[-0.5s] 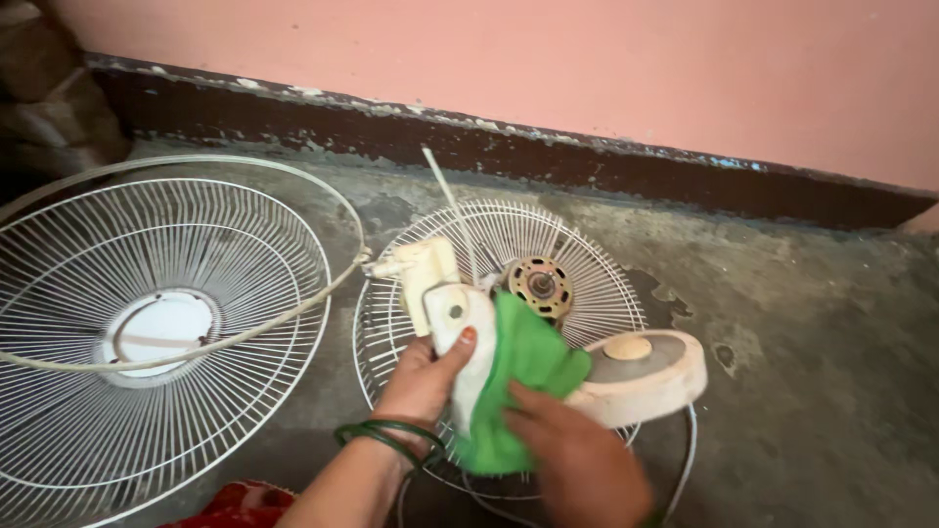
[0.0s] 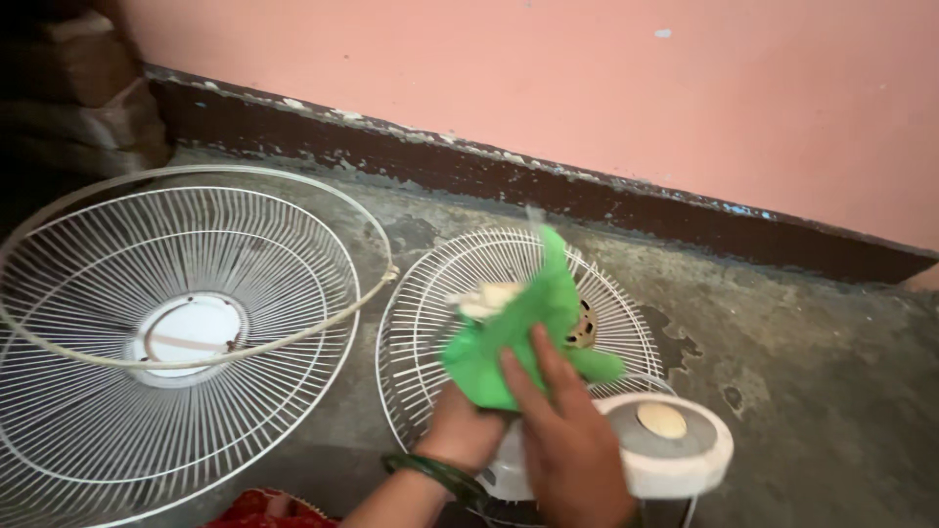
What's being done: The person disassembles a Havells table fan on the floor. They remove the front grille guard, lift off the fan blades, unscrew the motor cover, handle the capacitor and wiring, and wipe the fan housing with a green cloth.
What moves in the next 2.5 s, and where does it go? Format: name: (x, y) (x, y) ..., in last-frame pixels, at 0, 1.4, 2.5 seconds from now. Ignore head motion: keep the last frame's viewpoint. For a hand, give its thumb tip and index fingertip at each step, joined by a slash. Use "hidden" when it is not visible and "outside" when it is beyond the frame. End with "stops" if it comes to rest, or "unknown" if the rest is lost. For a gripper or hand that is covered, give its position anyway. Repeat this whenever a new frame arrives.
white table fan stand with base: (624, 440) (635, 443) (563, 447)
left hand: (524, 392)/(524, 356) (548, 399)/(529, 357) (554, 421)/(530, 363)
right hand: (535, 410)/(517, 359) (563, 387)/(586, 308) (563, 366)/(565, 319)

